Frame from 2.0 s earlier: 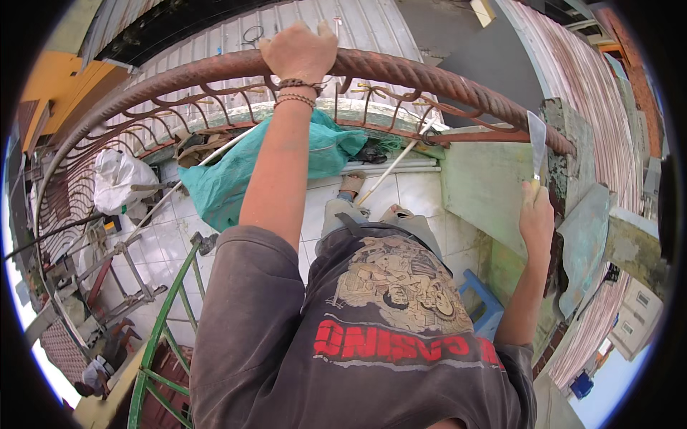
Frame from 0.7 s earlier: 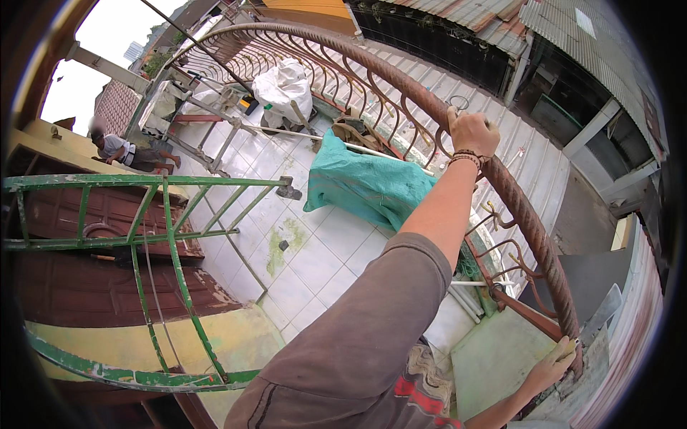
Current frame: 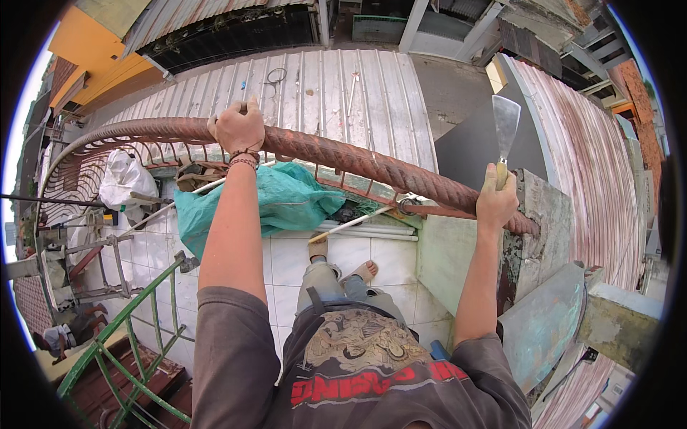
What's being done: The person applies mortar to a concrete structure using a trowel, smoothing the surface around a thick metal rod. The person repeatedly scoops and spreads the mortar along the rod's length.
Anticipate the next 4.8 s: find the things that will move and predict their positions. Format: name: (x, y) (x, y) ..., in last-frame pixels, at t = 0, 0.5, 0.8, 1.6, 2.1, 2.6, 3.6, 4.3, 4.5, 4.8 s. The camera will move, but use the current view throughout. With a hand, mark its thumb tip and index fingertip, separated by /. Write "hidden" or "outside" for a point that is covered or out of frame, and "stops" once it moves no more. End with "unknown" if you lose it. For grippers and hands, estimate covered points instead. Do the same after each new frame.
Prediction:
metal putty knife with yellowish handle: (503, 148) (517, 157) (516, 156) (522, 157) (520, 157) (520, 157) (507, 155) (499, 150) stops
left hand: (252, 98)/(249, 107) (265, 101)/(261, 108) (265, 101)/(265, 109) (269, 101)/(270, 109) (266, 102)/(268, 111) (265, 100)/(265, 105) (259, 103)/(259, 113) (252, 100)/(250, 108) stops
right hand: (493, 165)/(499, 171) (503, 171)/(509, 178) (503, 170)/(511, 177) (508, 172)/(516, 180) (506, 172)/(511, 180) (504, 169)/(511, 178) (496, 171)/(502, 180) (488, 171)/(494, 179) stops

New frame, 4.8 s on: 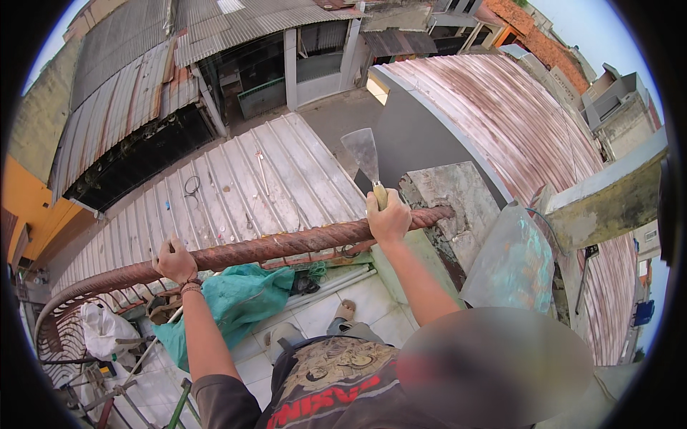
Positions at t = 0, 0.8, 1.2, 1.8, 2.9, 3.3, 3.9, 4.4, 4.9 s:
metal putty knife with yellowish handle: (372, 173) (380, 181) (385, 180) (403, 307) (450, 290) (454, 296) (448, 295) (445, 286) (441, 278)
left hand: (173, 235)/(173, 239) (167, 234)/(165, 237) (168, 232)/(165, 234) (180, 227)/(176, 232) (459, 304)/(447, 273) (459, 313)/(452, 275) (453, 312)/(448, 271) (448, 302)/(443, 263) unknown
right hand: (371, 195)/(382, 197) (370, 192)/(385, 191) (375, 189)/(389, 188) (400, 325)/(406, 323) (450, 308)/(452, 300) (453, 315)/(454, 305) (448, 309)/(450, 297) (444, 301)/(444, 291) (440, 303)/(444, 286)

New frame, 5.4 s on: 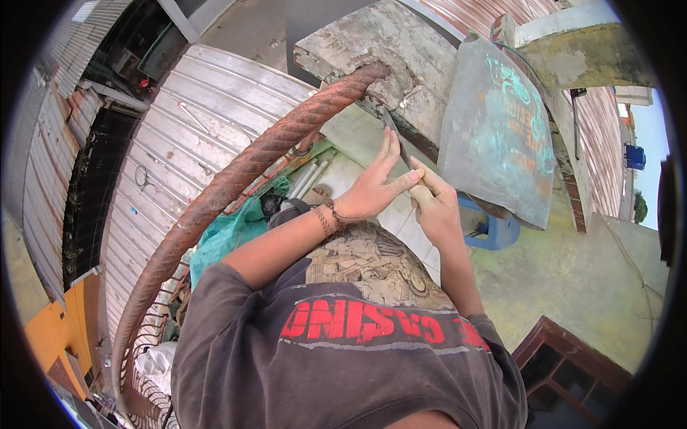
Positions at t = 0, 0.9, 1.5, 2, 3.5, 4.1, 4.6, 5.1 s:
metal putty knife with yellowish handle: (403, 152) (409, 159) (403, 156) (402, 155) (395, 151) (382, 146) (377, 145) (371, 140)
left hand: (417, 176)/(391, 132) (425, 184)/(398, 138) (418, 175)/(390, 129) (417, 181)/(392, 130) (405, 174)/(383, 128) (396, 166)/(372, 121) (387, 165)/(367, 120) (384, 164)/(363, 118)
right hand: (413, 185)/(411, 159) (419, 189)/(417, 164) (413, 182)/(408, 157) (414, 185)/(408, 159) (401, 180)/(398, 159) (390, 170)/(389, 148) (383, 172)/(381, 152) (379, 170)/(372, 152)

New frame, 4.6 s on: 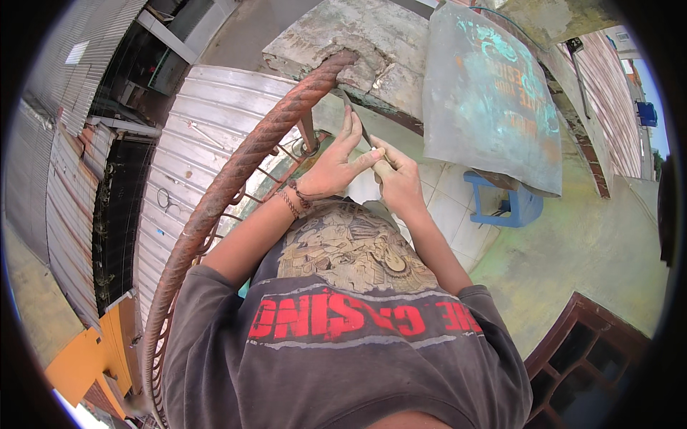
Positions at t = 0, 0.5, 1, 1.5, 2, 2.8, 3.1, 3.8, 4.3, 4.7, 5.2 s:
metal putty knife with yellowish handle: (363, 132) (355, 128) (341, 123) (339, 122) (381, 151) (388, 148) (389, 148) (390, 141) (397, 131) (386, 126) (389, 139)
left hand: (374, 149)/(350, 109) (371, 149)/(346, 108) (357, 139)/(336, 104) (350, 137)/(331, 103) (394, 169)/(369, 127) (405, 164)/(378, 125) (404, 164)/(377, 128) (407, 165)/(378, 125) (427, 172)/(392, 122) (427, 167)/(389, 117) (411, 169)/(378, 123)
right hand: (374, 158)/(370, 138) (368, 156)/(360, 140) (358, 145)/(351, 128) (348, 141)/(340, 124) (390, 172)/(386, 153) (401, 171)/(395, 155) (404, 167)/(398, 148) (404, 167)/(398, 146) (416, 158)/(412, 144) (410, 154)/(406, 139) (403, 162)/(402, 146)

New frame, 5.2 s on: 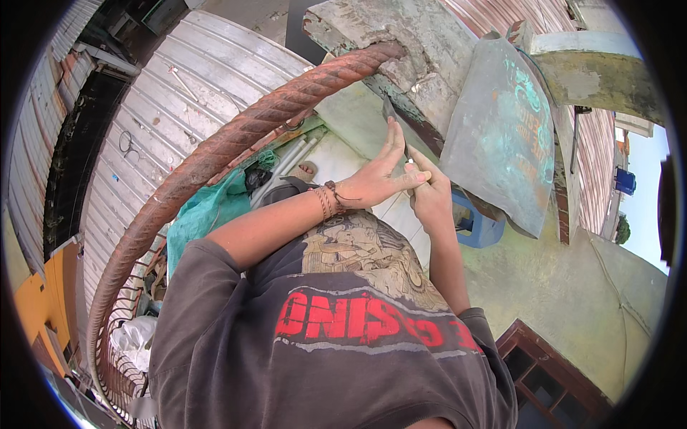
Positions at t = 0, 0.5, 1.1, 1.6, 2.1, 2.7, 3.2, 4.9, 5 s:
metal putty knife with yellowish handle: (404, 145) (406, 146) (400, 146) (391, 135) (389, 139) (376, 125) (371, 125) (391, 155) (400, 167)
left hand: (424, 183)/(395, 124) (426, 184)/(396, 128) (418, 180)/(393, 126) (410, 162)/(383, 117) unknown
right hand: (410, 171)/(410, 153) (408, 170)/(407, 156) (406, 167)/(407, 149) (397, 153)/(396, 138) (393, 155)/(393, 141) (383, 143)/(382, 128) (371, 141)/(370, 127) (400, 173)/(399, 166) (413, 195)/(409, 180)

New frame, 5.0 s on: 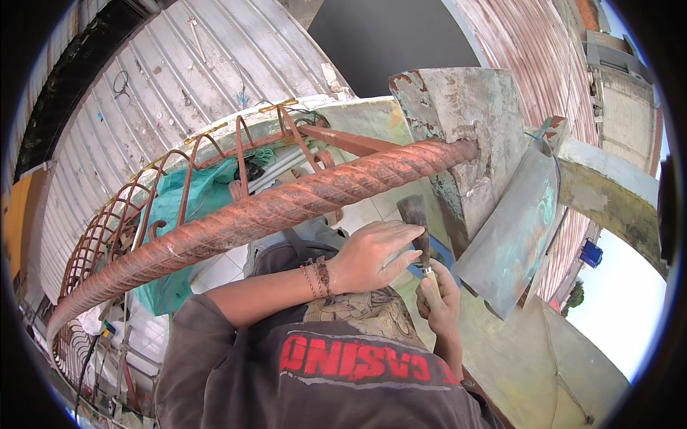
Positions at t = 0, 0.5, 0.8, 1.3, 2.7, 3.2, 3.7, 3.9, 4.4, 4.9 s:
metal putty knife with yellowish handle: (421, 245) (455, 192) (443, 159) (433, 140) (437, 139) (438, 130) (435, 133) (438, 135) (435, 136) (433, 144)
left hand: (414, 265)/(422, 226) (459, 236)/(457, 161) (454, 183)/(439, 121) (446, 158)/(429, 102) (455, 166)/(424, 97) (455, 168)/(426, 80) (449, 167)/(425, 80) (448, 169)/(425, 83) (450, 169)/(423, 89) (452, 177)/(422, 96)
right hand: (426, 277)/(424, 257) (442, 240)/(444, 200) (436, 197)/(431, 166) (430, 182)/(437, 152) (438, 178)/(437, 149) (441, 165)/(435, 135) (433, 169)/(432, 138) (432, 169)/(433, 139) (429, 171)/(431, 139) (429, 173)/(432, 143)

